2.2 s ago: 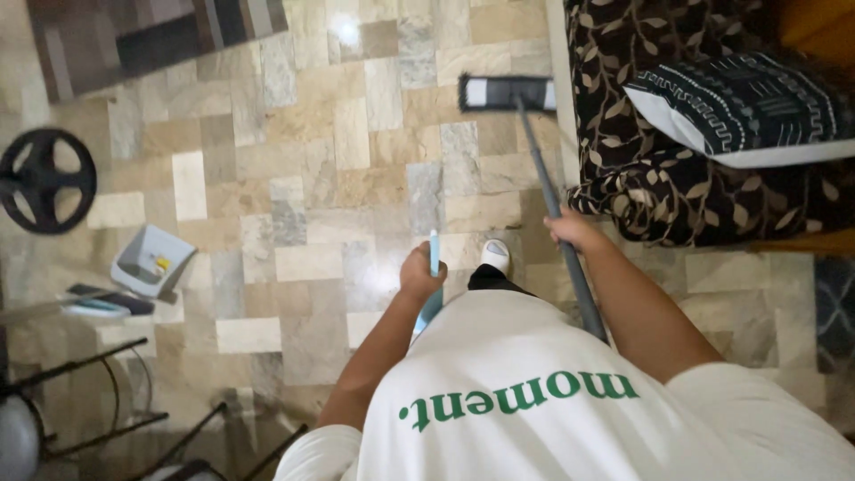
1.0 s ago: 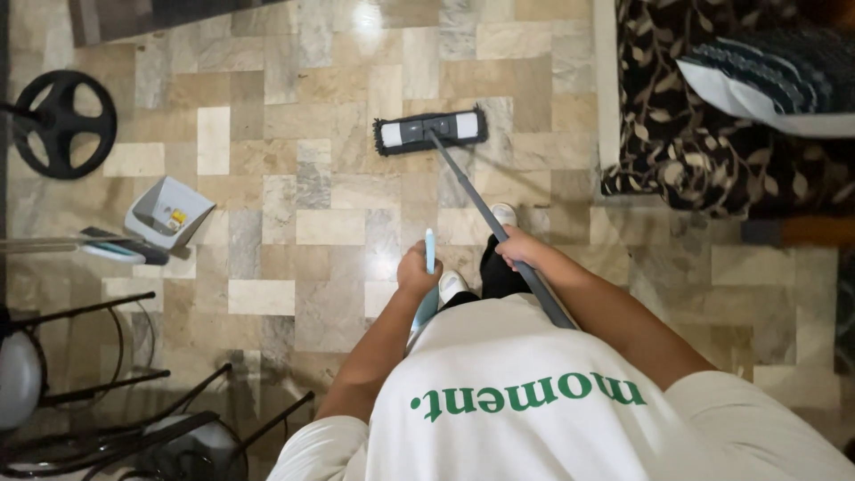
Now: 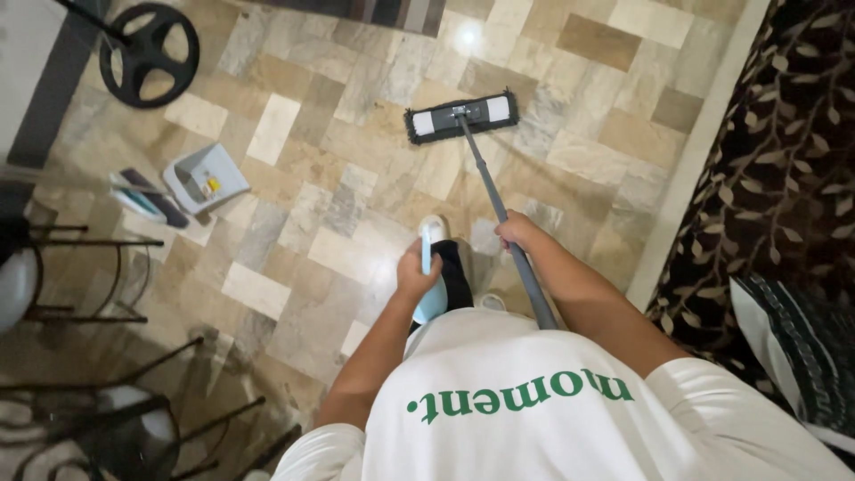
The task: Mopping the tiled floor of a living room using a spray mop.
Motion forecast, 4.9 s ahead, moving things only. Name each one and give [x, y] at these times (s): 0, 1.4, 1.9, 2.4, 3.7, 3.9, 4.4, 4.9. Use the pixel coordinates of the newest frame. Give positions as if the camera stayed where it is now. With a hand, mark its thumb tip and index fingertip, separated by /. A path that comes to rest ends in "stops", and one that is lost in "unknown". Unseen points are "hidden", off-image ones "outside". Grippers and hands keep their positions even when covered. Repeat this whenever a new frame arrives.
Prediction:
flat mop with gray handle: [462, 118] outside outside [504, 0] outside outside outside outside
light blue spray bottle: [429, 278] [451, 147] [455, 149] [425, 193] [404, 86] [405, 72] [393, 86] [353, 132]
left hand: [440, 257]/[431, 245] [459, 128]/[444, 112] [466, 130]/[453, 113] [438, 175]/[427, 155] [416, 66]/[403, 50] [416, 54]/[405, 38] [406, 70]/[399, 51] [370, 118]/[366, 96]
right hand: [498, 232]/[501, 224] [514, 69]/[516, 66] [537, 116]/[538, 112] [501, 103]/[499, 119] [481, 21]/[482, 30] outside [481, 53]/[481, 68] [445, 120]/[452, 133]

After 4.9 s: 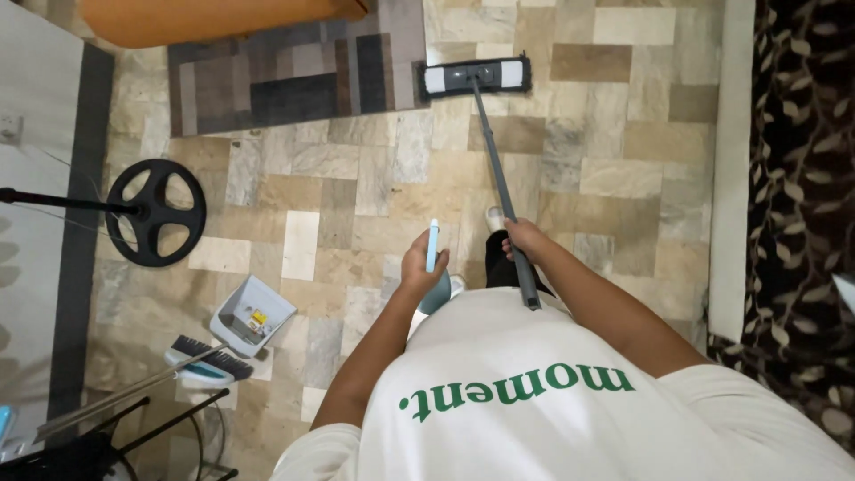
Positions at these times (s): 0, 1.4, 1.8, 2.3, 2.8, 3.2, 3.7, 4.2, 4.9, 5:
flat mop with gray handle: [474, 77] outside outside outside outside outside outside outside outside outside
light blue spray bottle: [433, 271] [474, 116] [432, 48] outside outside outside outside outside outside outside
left hand: [447, 254]/[432, 230] [486, 83]/[472, 81] [445, 19]/[434, 14] outside outside outside outside outside outside outside
right hand: [507, 218]/[512, 224] [526, 92]/[526, 93] [493, 28]/[496, 30] outside outside outside outside outside outside outside

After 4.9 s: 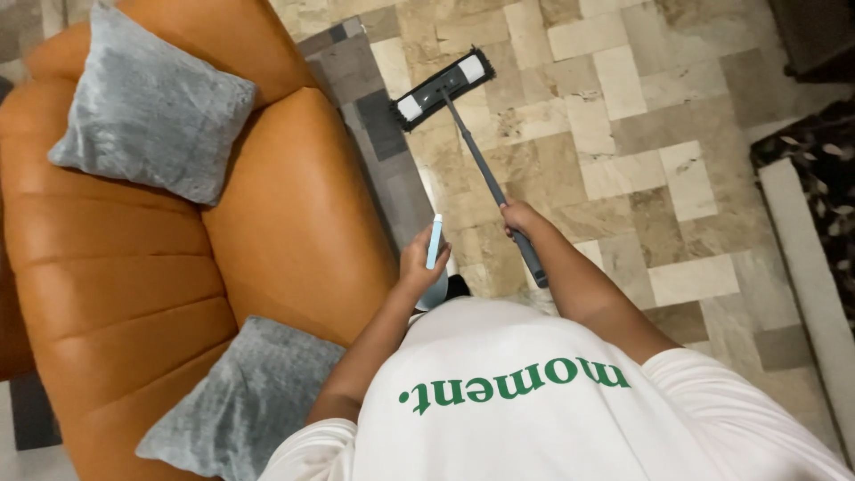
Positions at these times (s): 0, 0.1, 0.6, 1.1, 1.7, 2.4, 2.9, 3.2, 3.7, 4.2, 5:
flat mop with gray handle: [444, 90] [454, 103] [505, 171] [516, 256] [492, 446] [521, 474] outside outside outside outside outside
light blue spray bottle: [433, 266] [448, 275] [513, 351] [496, 408] outside outside outside outside outside outside outside
left hand: [451, 248]/[436, 225] [465, 260]/[450, 235] [532, 337]/[515, 311] [512, 392]/[494, 363] outside/[436, 475] outside outside outside outside outside outside
right hand: [504, 207]/[503, 206] [517, 220]/[516, 220] [589, 311]/[587, 299] [545, 335]/[539, 321] outside/[495, 464] outside outside outside outside outside outside

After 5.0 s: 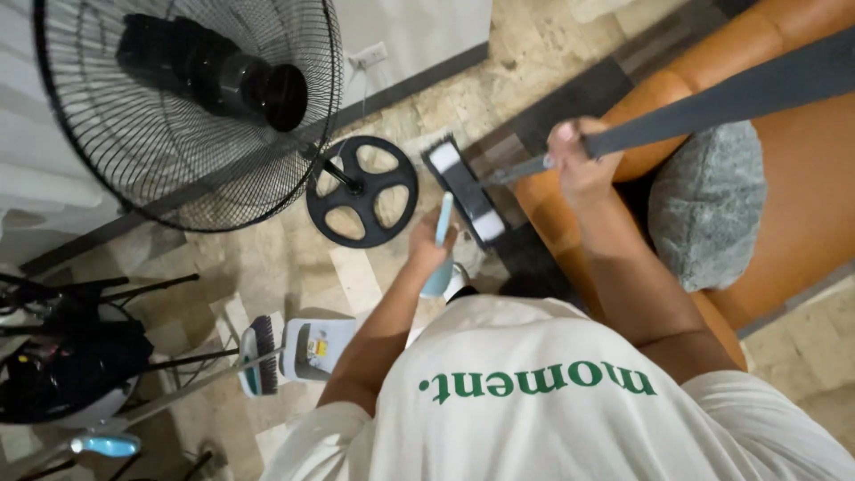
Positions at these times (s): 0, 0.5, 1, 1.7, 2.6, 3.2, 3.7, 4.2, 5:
flat mop with gray handle: [468, 191] [490, 36] outside [478, 22] [465, 57] [461, 65] [456, 41] [456, 55] [459, 57]
light blue spray bottle: [440, 251] [429, 203] [437, 165] [410, 158] [418, 152] [421, 149] [416, 146] [418, 148] [416, 160]
left hand: [457, 230]/[445, 210] [442, 172]/[437, 171] [446, 130]/[445, 137] [423, 123]/[417, 127] [437, 126]/[432, 125] [438, 125]/[432, 125] [433, 120]/[427, 119] [434, 121]/[430, 118] [433, 136]/[426, 136]
right hand: [565, 129]/[569, 162] outside/[614, 1] outside [512, 106]/[503, 82] [516, 164]/[515, 177] [509, 177]/[516, 164] [508, 149]/[511, 142] [489, 155]/[492, 153] [490, 186]/[503, 179]

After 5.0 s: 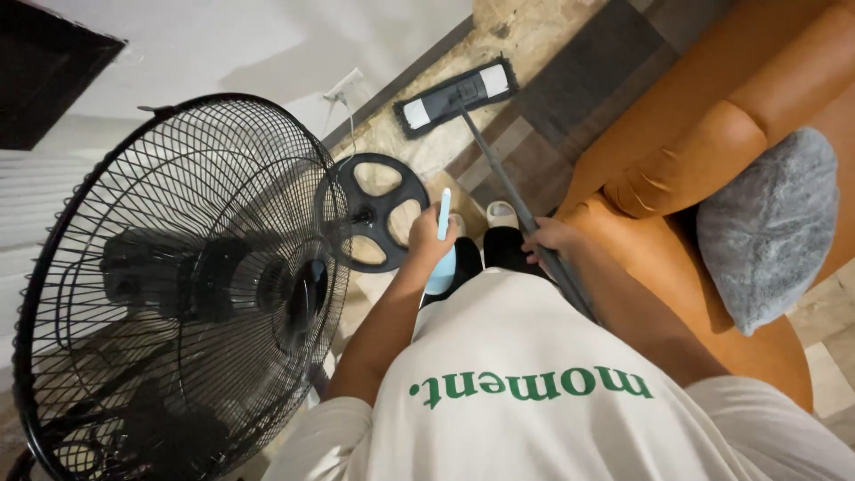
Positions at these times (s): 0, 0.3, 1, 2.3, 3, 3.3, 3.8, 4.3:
flat mop with gray handle: [457, 98] [455, 81] [462, 116] outside outside outside outside outside
light blue spray bottle: [441, 249] [442, 246] [449, 239] [498, 116] [511, 39] outside outside outside
left hand: [454, 220]/[445, 216] [454, 219]/[445, 211] [464, 210]/[457, 200] [523, 90]/[512, 81] outside outside outside outside
right hand: [522, 247]/[531, 223] [514, 198]/[521, 186] [538, 254]/[540, 238] [603, 103]/[608, 96] [610, 65]/[622, 62] [597, 67]/[610, 63] [631, 17]/[637, 16] outside

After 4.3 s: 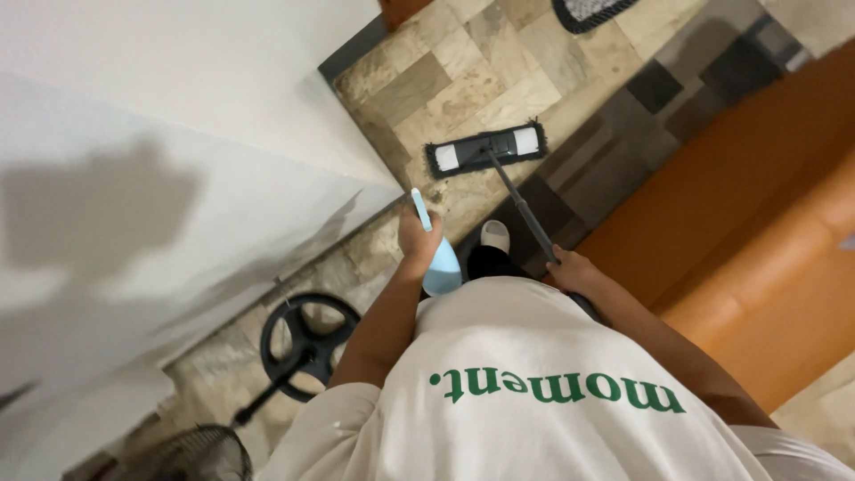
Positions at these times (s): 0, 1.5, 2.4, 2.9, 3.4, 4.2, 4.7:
flat mop with gray handle: [488, 150] [393, 78] [392, 74] [442, 154] [449, 162] [446, 175] [445, 171]
light blue spray bottle: [436, 251] [425, 230] [435, 249] [429, 279] [441, 282] [432, 295] [439, 293]
left hand: [431, 214]/[422, 211] [431, 205]/[411, 191] [436, 224]/[419, 211] [440, 263]/[425, 242] [451, 271]/[438, 247] [441, 281]/[424, 259] [449, 280]/[433, 256]
right hand: [547, 266]/[554, 250] [465, 163]/[466, 157] [478, 160]/[476, 150] [535, 260]/[537, 243] [533, 256]/[534, 241] [536, 274]/[528, 243] [535, 270]/[522, 238]

